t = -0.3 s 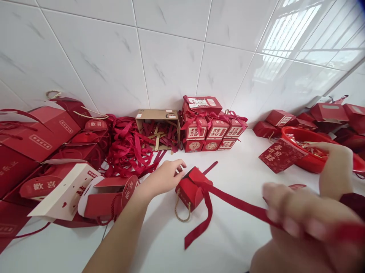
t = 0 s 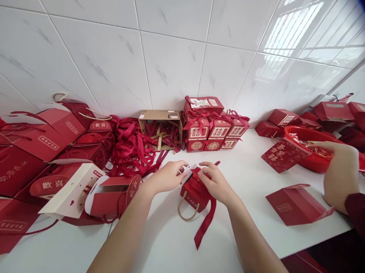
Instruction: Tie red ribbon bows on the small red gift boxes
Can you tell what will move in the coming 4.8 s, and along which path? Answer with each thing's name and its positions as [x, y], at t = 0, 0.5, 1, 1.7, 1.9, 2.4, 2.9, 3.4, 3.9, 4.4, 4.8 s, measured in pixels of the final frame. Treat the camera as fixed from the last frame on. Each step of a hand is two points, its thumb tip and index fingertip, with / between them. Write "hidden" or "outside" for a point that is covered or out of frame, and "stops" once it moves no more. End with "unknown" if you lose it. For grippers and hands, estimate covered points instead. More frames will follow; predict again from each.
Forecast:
small red gift box with rope handles: [196, 191] [198, 192] [201, 193] [202, 189] [201, 192] [200, 208] [201, 206] [202, 201] [199, 203] stops
red satin ribbon: [210, 212] [211, 212] [210, 213] [219, 204] [220, 205] [214, 201] [197, 203] [199, 196] stops
left hand: [189, 171]/[191, 166] [191, 174]/[194, 167] [193, 170]/[192, 178] [182, 157]/[184, 153] [198, 174]/[196, 173] [184, 194]/[172, 202] [180, 202]/[165, 214] [177, 194]/[161, 204] [169, 201]/[167, 196] [170, 206]/[165, 192] [168, 200]/[167, 198]
right hand: [199, 171]/[200, 182] [198, 172]/[199, 183] [195, 174]/[195, 184] [219, 186]/[219, 195] [214, 189]/[220, 195] [216, 195]/[223, 204] [212, 197]/[222, 203] [216, 188]/[222, 199] [228, 191]/[227, 198] [221, 203]/[216, 201] [233, 196]/[229, 195]

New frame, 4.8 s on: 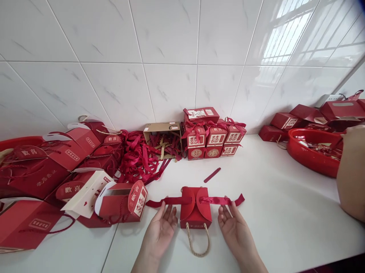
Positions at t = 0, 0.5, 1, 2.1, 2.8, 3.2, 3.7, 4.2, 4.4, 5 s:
red satin ribbon: [196, 200] [196, 199] [195, 203] [193, 198] [190, 195] [187, 184] [193, 197] stops
left hand: [167, 206]/[166, 204] [152, 186]/[154, 183] [176, 169]/[181, 165] [187, 164]/[191, 170] [187, 180]/[187, 164] [181, 177]/[185, 165] [139, 184]/[147, 179] [141, 184]/[149, 180] [141, 183]/[149, 179] [135, 182]/[144, 178]
right hand: [231, 202]/[227, 202] [240, 191]/[238, 188] [224, 166]/[219, 177] [219, 160]/[212, 164] [203, 185]/[189, 191] [206, 183]/[189, 180] [243, 192]/[241, 190] [239, 195]/[237, 193] [238, 196]/[237, 193] [246, 193]/[244, 192]

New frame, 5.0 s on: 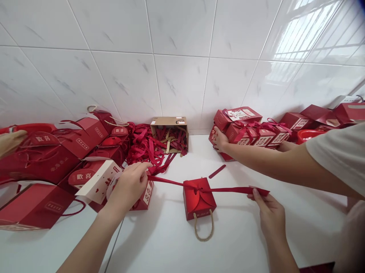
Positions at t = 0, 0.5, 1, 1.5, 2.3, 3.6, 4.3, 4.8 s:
small red gift box with rope handles: [199, 198] [200, 198] [198, 197] [199, 198] [201, 201] [209, 204] [208, 201] [206, 200]
red satin ribbon: [199, 190] [199, 191] [199, 193] [200, 194] [202, 197] [212, 196] [219, 195] [213, 197]
left hand: [144, 172]/[152, 169] [154, 203]/[163, 202] [195, 194]/[185, 190] [195, 197]/[187, 189] [170, 191]/[160, 203] [195, 186]/[191, 184] [208, 199]/[213, 192] [203, 193]/[195, 180]
right hand: [252, 189]/[249, 188] [240, 193]/[239, 192] [211, 190]/[209, 188] [212, 192]/[223, 205] [254, 199]/[260, 216] [266, 179]/[264, 162] [264, 181]/[264, 171] [259, 190]/[258, 185]

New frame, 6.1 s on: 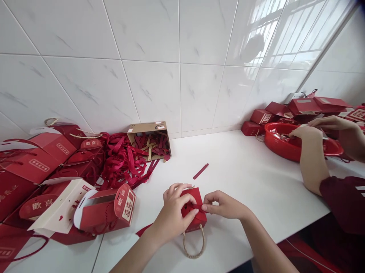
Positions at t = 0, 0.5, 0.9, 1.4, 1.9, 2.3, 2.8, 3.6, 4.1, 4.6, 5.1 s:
small red gift box with rope handles: [193, 209] [191, 211] [191, 212] [190, 211] [188, 211] [187, 210] [186, 212] [186, 216] [188, 212] stops
red satin ribbon: [196, 207] [198, 197] [194, 209] [193, 204] [190, 200] [188, 201] [188, 206] [192, 192] [189, 201] stops
left hand: [193, 208]/[195, 207] [189, 200]/[187, 205] [184, 198]/[187, 203] [182, 197]/[185, 191] [182, 197]/[181, 197] [180, 207]/[178, 202] [177, 201]/[169, 217] [205, 189]/[207, 175] [185, 204]/[187, 200] [184, 205]/[188, 205] [184, 207]/[189, 208]
right hand: [202, 205]/[208, 214] [211, 199]/[212, 201] [206, 206]/[204, 208] [199, 199]/[198, 207] [191, 202]/[186, 196] [191, 199]/[189, 206] [191, 201]/[188, 209] [188, 204]/[186, 212] [190, 202]/[191, 217] [192, 202]/[191, 201] [193, 206]/[190, 202]

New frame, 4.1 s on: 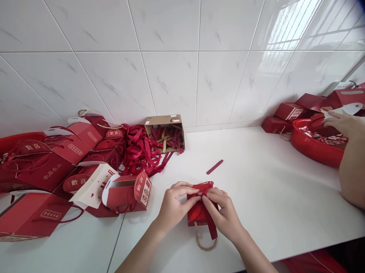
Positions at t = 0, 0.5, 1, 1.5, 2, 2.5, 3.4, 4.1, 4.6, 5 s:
red satin ribbon: [203, 194] [203, 192] [204, 194] [205, 195] [206, 196] [206, 205] [204, 212] stops
left hand: [199, 197]/[201, 193] [198, 197]/[202, 198] [198, 199]/[203, 201] [198, 195]/[203, 195] [201, 195]/[203, 196] [200, 204]/[201, 206] [197, 198]/[194, 199] [197, 211]/[197, 208] [199, 212]/[201, 210] [204, 207]/[203, 208]
right hand: [205, 196]/[205, 210] [207, 195]/[206, 195] [207, 199]/[204, 195] [206, 198]/[202, 205] [209, 196]/[201, 198] [217, 210]/[214, 194] [213, 210]/[197, 215] [212, 212]/[197, 216] [209, 216]/[196, 219] [209, 217]/[196, 217]

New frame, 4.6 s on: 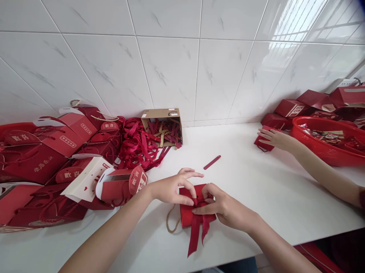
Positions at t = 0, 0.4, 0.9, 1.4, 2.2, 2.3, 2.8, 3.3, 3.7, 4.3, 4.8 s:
left hand: [194, 207]/[196, 206] [199, 202]/[198, 203] [198, 199]/[197, 202] [198, 201]/[193, 199] [194, 212]/[187, 207] [193, 213]/[189, 208] [199, 194]/[189, 198] [196, 201]/[193, 197] [199, 201]/[195, 199] [202, 189]/[195, 194] [196, 200]/[196, 195]

